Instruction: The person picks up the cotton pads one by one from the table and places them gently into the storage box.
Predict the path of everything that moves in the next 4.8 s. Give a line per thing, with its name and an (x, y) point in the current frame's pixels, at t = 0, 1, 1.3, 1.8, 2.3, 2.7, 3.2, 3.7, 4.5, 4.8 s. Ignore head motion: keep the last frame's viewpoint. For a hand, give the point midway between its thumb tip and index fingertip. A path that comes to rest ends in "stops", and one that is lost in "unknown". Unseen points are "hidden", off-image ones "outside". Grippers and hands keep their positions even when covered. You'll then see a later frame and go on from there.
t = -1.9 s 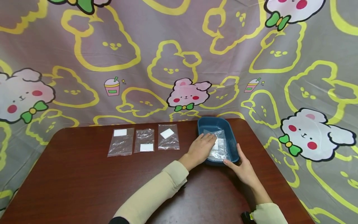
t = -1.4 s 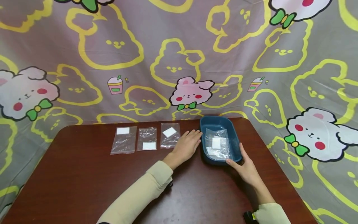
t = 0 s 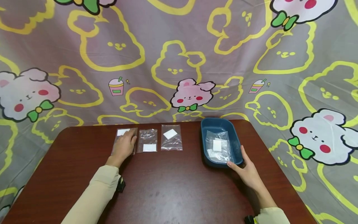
clear plastic bag with white cotton pad: (123, 139) (125, 140) (125, 141) (124, 141) (124, 141) (124, 141) (123, 139) (121, 135) (129, 135) (140, 135)
left hand: (134, 133) (128, 135) (128, 136) (126, 137) (126, 137) (126, 137) (124, 133) (121, 128) (131, 127) (142, 128)

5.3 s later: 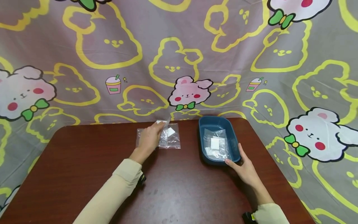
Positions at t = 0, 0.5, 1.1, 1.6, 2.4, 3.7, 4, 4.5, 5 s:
clear plastic bag with white cotton pad: (162, 133) (187, 135) (216, 141) (225, 144) (224, 142) (220, 143) (220, 143) stops
left hand: (164, 126) (191, 127) (218, 133) (228, 138) (228, 135) (227, 137) (226, 138) (217, 137) (190, 134)

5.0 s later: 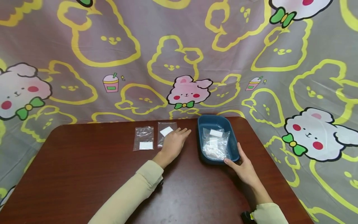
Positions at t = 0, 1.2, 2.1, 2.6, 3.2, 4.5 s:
clear plastic bag with white cotton pad: (144, 138) (144, 138) (143, 138) (145, 138) (144, 138) (148, 130)
left hand: (189, 133) (150, 135) (149, 136) (149, 136) (149, 137) (153, 126)

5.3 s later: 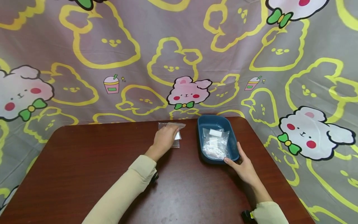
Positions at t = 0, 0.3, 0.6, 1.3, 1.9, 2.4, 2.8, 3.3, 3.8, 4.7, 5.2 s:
clear plastic bag with white cotton pad: (174, 131) (192, 134) (213, 138) (221, 140) (217, 143) stops
left hand: (179, 129) (196, 134) (216, 139) (226, 139) (224, 138) (209, 134) (190, 130) (171, 129) stops

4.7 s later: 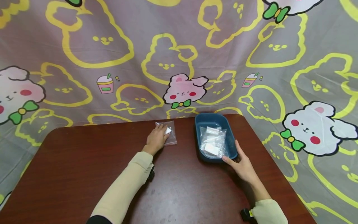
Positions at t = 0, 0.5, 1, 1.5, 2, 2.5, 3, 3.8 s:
clear plastic bag with white cotton pad: (166, 133) (165, 133) (165, 134) (166, 134) (173, 128) (180, 127) (189, 130) (211, 136)
left hand: (168, 130) (167, 131) (166, 131) (166, 129) (174, 123) (180, 122) (190, 126) (211, 132)

